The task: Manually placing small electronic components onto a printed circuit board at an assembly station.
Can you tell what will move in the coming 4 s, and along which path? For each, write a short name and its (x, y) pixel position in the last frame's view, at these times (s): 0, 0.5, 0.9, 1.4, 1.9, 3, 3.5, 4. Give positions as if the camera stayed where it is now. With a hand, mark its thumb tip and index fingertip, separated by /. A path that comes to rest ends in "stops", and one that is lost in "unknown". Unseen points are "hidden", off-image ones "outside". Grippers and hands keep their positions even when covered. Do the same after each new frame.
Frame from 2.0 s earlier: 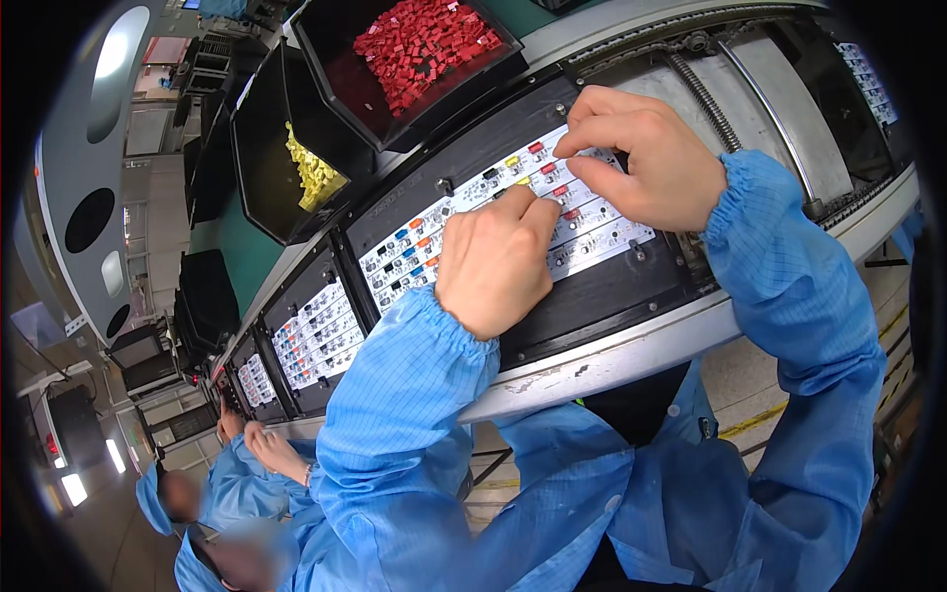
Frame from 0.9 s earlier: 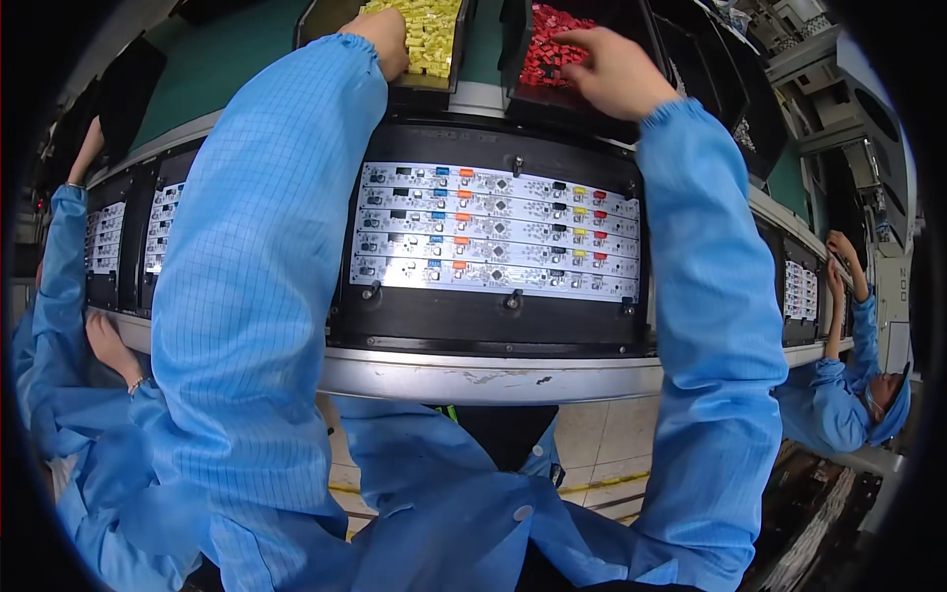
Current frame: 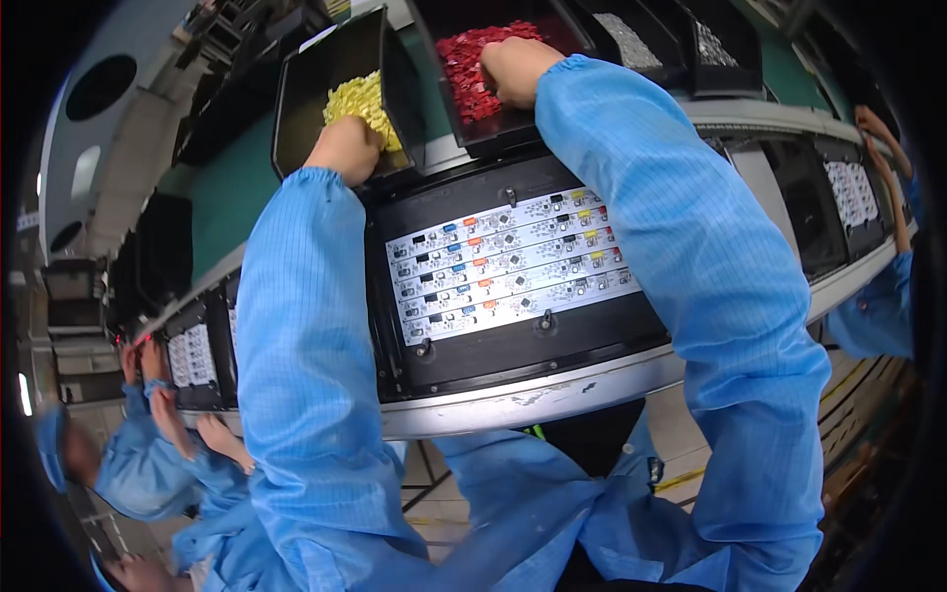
small red component: hidden hidden (631, 239) (625, 257) (620, 273) stops
left hand: (377, 141)/(367, 142) (370, 139)/(367, 132) (334, 121)/(346, 109) (437, 166)/(447, 149) (514, 231)/(530, 218) (564, 269)/(584, 259) (584, 278)/(600, 265) (585, 286)/(600, 271)
right hand: (510, 88)/(497, 77) (612, 204)/(602, 186) (642, 249)/(627, 229) (644, 258)/(624, 242) (638, 274)/(629, 264) (658, 253)/(648, 233) (661, 244)/(654, 223) (662, 243)/(654, 223)

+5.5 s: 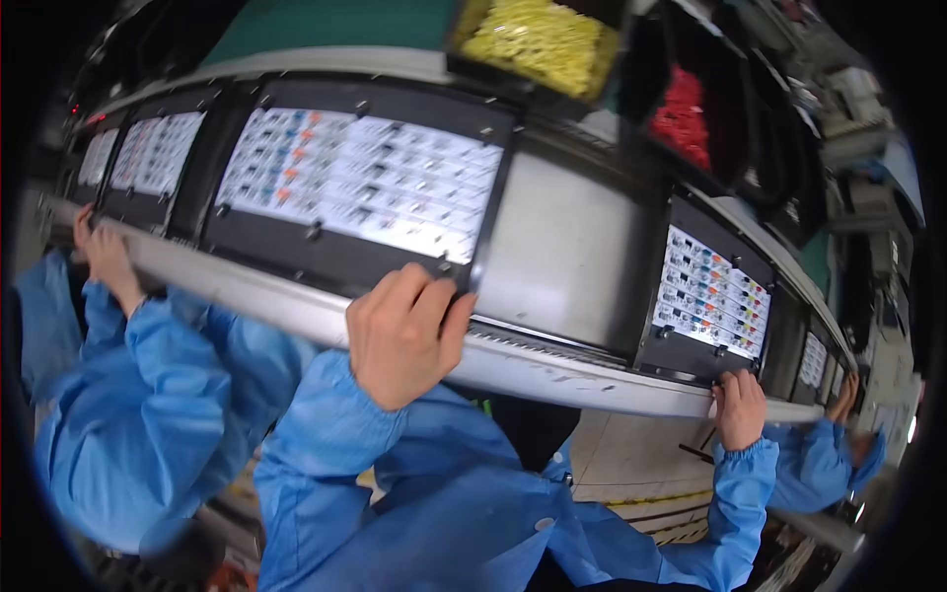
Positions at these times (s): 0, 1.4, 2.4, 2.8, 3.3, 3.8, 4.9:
black carrier pallet with white circuit boards: (355, 181) (474, 206) stops
small yellow component: hidden hidden hidden (521, 136) (527, 164) hidden (531, 149)
left hand: (460, 298)/(449, 296) (475, 61)/(461, 46) (490, 16)/(494, 11) (526, 146)/(536, 130) (529, 162)/(542, 153) (517, 149)/(524, 141) (527, 146)/(540, 146)
right hand: (717, 388)/(723, 378) (586, 87)/(582, 75) (587, 203)/(578, 182) (572, 187)/(569, 173) (570, 181)/(565, 168) (561, 184)/(553, 174) (566, 185)/(554, 176)

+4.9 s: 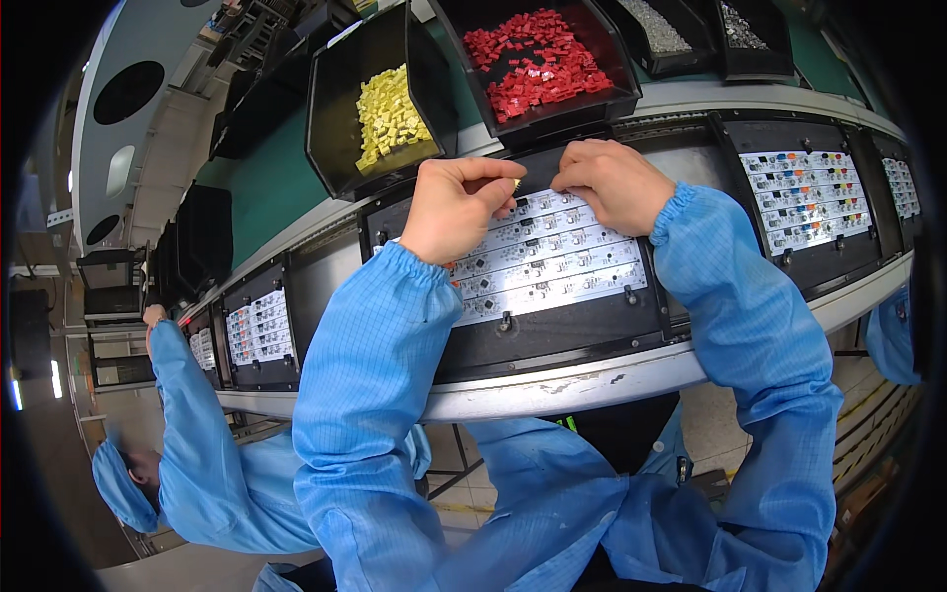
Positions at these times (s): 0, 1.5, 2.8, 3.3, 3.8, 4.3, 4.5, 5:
small yellow component: (516, 182) hidden (542, 192) stops
left hand: (508, 184)/(521, 174) (535, 192)/(548, 175) (402, 130)/(396, 127) (408, 115)/(394, 118) (385, 115)/(388, 107) (404, 108)/(404, 102) (406, 103)/(402, 101) (394, 95)/(390, 91)
right hand: (573, 190)/(559, 188) (583, 172)/(563, 161) (507, 68)/(509, 54) (522, 136)/(517, 128) (606, 145)/(601, 130) (590, 160)/(584, 146) (588, 156)/(577, 125) (565, 166)/(553, 151)

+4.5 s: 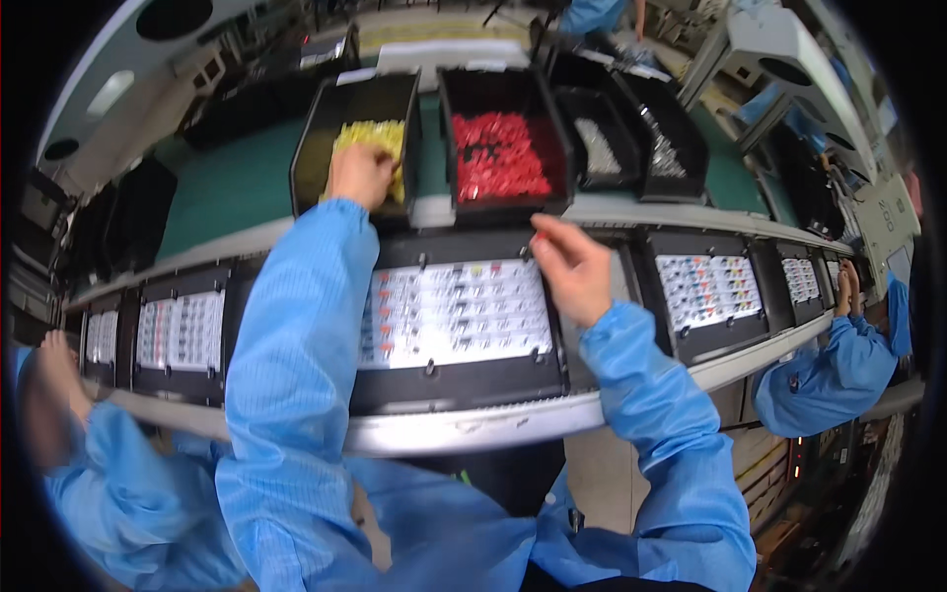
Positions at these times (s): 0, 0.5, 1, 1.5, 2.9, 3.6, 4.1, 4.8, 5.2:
left hand: (390, 163)/(385, 160) (384, 152)/(380, 147) (356, 142)/(355, 137) (445, 250)/(458, 236) (478, 281)/(488, 272) (476, 281)/(485, 274) (476, 284)/(490, 280) (465, 324)/(494, 282) (460, 326)/(486, 289)
right hand: (533, 246)/(530, 221) (516, 250)/(507, 237) (506, 275)/(500, 267) (503, 284)/(491, 272) (530, 258)/(520, 251) (526, 255)/(516, 248) (530, 252)/(520, 245) (533, 236)/(524, 225) (475, 176)/(460, 159)

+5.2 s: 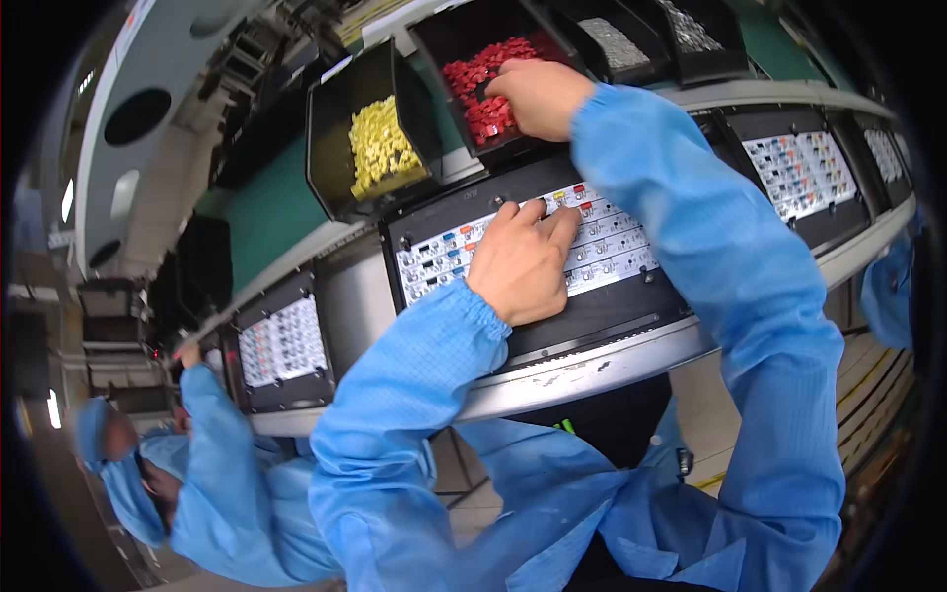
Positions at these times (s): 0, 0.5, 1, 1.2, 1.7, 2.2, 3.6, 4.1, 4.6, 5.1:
small red component: hidden hidden hidden (622, 190) hidden hidden (604, 221) stops
left hand: (553, 264)/(572, 218) (393, 142)/(388, 128) (397, 153)/(391, 153) (408, 143)/(400, 144) (400, 151)/(397, 144) (386, 128)/(377, 126) (502, 206)/(513, 190) (564, 219)/(573, 209) (572, 236)/(589, 223) (575, 239)/(591, 222)
right hand: (523, 102)/(501, 88) (513, 91)/(512, 90) (604, 190)/(597, 177) (623, 202)/(610, 182) (624, 218)/(609, 211) (623, 216)/(610, 211) (620, 216)/(610, 210) (504, 107)/(488, 98) (490, 101)/(483, 94) (499, 92)/(493, 81)

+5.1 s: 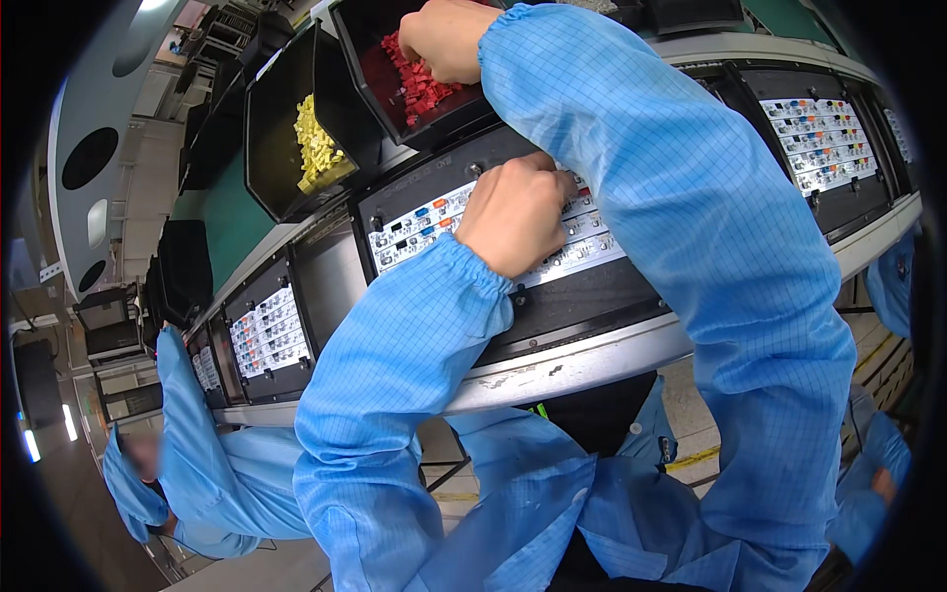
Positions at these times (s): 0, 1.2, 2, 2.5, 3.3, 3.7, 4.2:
left hand: (550, 212)/(570, 191) (336, 140)/(326, 131) (326, 142)/(318, 132) (282, 111)/(280, 116) (541, 242)/(565, 227) (557, 233)/(570, 226) (590, 203)/(581, 199)
right hand: (448, 53)/(442, 41) (632, 184)/(623, 174) (630, 201)/(612, 194) (634, 204)/(616, 201) (456, 78)/(439, 67) (437, 75)/(427, 69) (580, 94)/(558, 76)

